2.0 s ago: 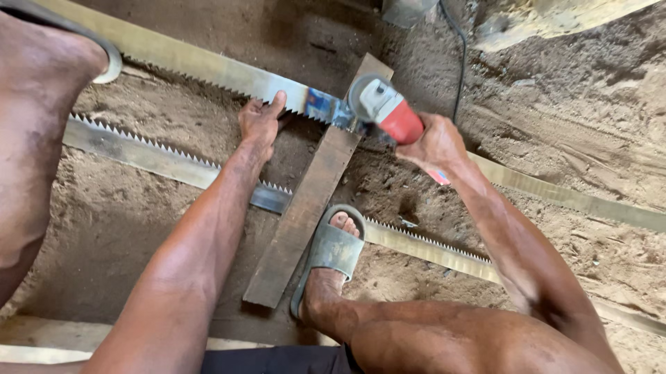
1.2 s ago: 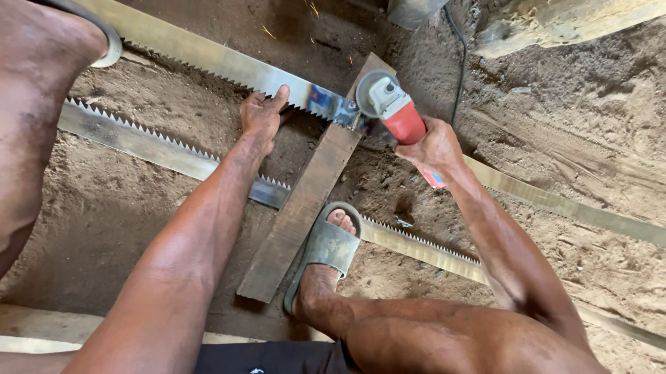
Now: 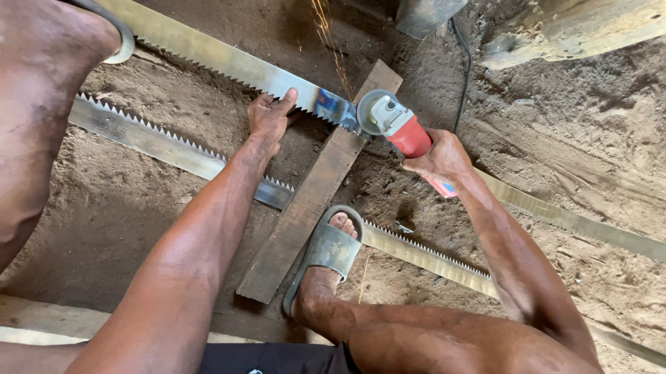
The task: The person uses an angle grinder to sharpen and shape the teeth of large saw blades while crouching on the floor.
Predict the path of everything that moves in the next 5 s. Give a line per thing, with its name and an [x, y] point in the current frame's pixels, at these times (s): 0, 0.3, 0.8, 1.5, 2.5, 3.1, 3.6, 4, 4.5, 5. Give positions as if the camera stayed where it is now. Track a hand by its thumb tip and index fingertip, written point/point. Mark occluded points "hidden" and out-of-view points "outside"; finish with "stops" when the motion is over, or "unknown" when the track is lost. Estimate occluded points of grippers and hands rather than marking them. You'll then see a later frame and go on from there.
red angle grinder: [406, 133] [403, 135] [403, 134] [405, 133] [406, 130] [403, 130] [402, 128] [399, 127] [391, 131] [405, 127]

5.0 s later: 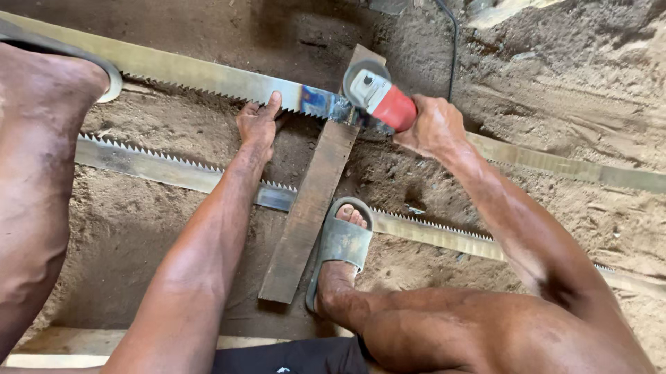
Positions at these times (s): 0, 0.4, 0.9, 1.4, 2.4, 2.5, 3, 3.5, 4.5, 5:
right hand: [404, 136]/[410, 110] [406, 138]/[408, 110] [399, 140]/[404, 115] [400, 134]/[402, 106] [399, 130]/[402, 101] [398, 130]/[401, 100] [399, 128]/[403, 100] [396, 131]/[400, 103] [399, 130]/[406, 105] [404, 125]/[410, 100]

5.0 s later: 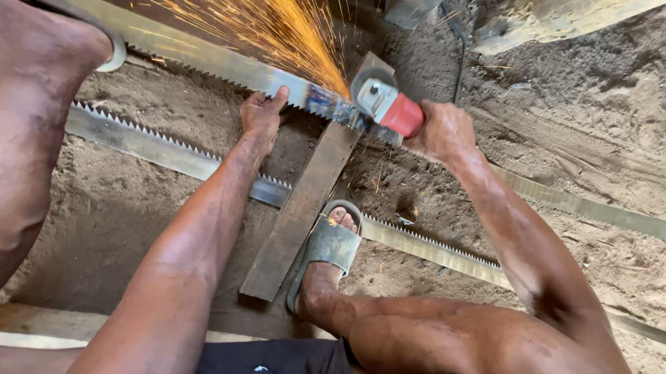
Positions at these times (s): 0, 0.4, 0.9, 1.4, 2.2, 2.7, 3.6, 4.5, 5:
red angle grinder: [398, 112] [394, 115] [393, 126] [403, 115] [407, 114] [408, 112] [406, 108] [402, 116] [402, 116]
left hand: [288, 90]/[278, 100] [286, 87]/[280, 94] [287, 84]/[271, 91] [288, 89]/[276, 100] [289, 87]/[268, 93] [290, 88]/[276, 98] [287, 88]/[274, 102] [287, 90]/[275, 98] [285, 93]/[260, 100]

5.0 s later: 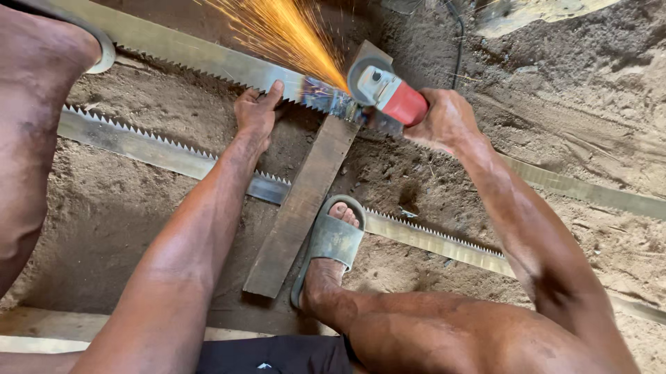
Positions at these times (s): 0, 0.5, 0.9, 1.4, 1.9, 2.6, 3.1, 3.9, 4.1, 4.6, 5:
red angle grinder: [401, 102] [399, 101] [397, 102] [393, 116] [399, 113] [398, 110] [401, 101] [449, 128] [471, 135] [500, 139] [476, 137]
long band saw blade with blue weld mark: [342, 105] [344, 102] [344, 103] [337, 96] [343, 97] [342, 104] [346, 102] [344, 88] stops
left hand: [281, 86]/[257, 95] [283, 82]/[273, 98] [285, 83]/[271, 98] [280, 80]/[275, 86] [282, 76]/[268, 89] [283, 83]/[267, 89] [281, 83]/[274, 91] [253, 100]/[255, 98] [201, 143]/[200, 137] outside unknown
right hand: [410, 134]/[412, 107] [406, 135]/[410, 106] [407, 134]/[412, 106] [405, 144]/[407, 115] [406, 145]/[409, 115] [409, 141]/[415, 114] [405, 137]/[413, 110] [418, 155]/[434, 143] [436, 159]/[450, 152] [446, 158]/[455, 150] [451, 153]/[457, 144]

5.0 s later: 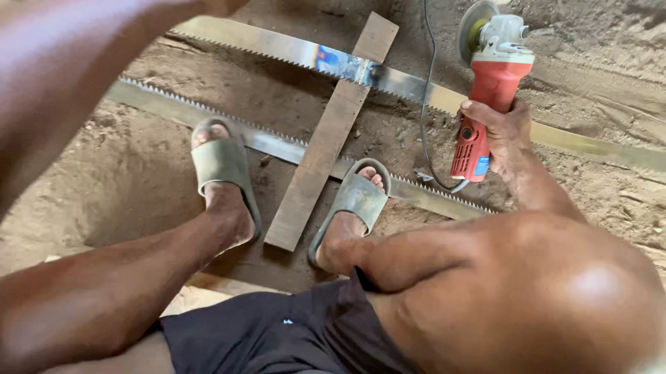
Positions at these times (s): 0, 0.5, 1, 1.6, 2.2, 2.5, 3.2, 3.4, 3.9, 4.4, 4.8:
red angle grinder: [493, 88] [502, 87] [478, 128] [469, 139] [466, 143] [467, 145] [470, 153] [490, 161] [588, 104] [630, 39] [576, 90]
long band saw blade with blue weld mark: [359, 70] [372, 83] [374, 85] [378, 86] [379, 81] [379, 83] [382, 49] stops
right hand: [468, 106]/[477, 100] [476, 106]/[489, 102] [458, 135]/[473, 136] [449, 145]/[459, 149] [446, 150]/[455, 155] [446, 151]/[455, 156] [448, 160]/[460, 165] [465, 166]/[482, 169] [540, 111]/[555, 119] [547, 54]/[565, 69] [512, 87]/[517, 103]

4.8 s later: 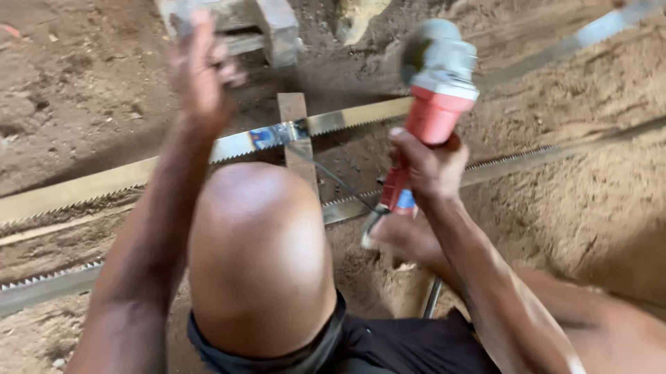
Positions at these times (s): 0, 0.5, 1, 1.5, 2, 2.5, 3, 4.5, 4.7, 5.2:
red angle grinder: [433, 116] [351, 160] [353, 170] [354, 173] [350, 171] [347, 170] [344, 169] [340, 162] [337, 163] [342, 171]
long band saw blade with blue weld mark: [289, 131] [289, 131] [308, 113] [316, 136] [315, 135] [312, 137] [311, 138] [319, 137] stops
left hand: [205, 24]/[215, 37] [212, 148]/[231, 109] [261, 159]/[254, 128] [286, 166]/[272, 159] [284, 168]/[270, 160] [283, 169]/[270, 161] [283, 169]/[270, 161] [285, 169]/[268, 157] stops
right hand: [401, 130]/[408, 133] [332, 168]/[339, 170] [339, 181]/[341, 183] [340, 184]/[352, 182] [336, 182]/[348, 178] [335, 183]/[346, 176] [332, 180]/[341, 176] [326, 173]/[333, 175] [325, 174]/[333, 174] [334, 184]/[348, 175]

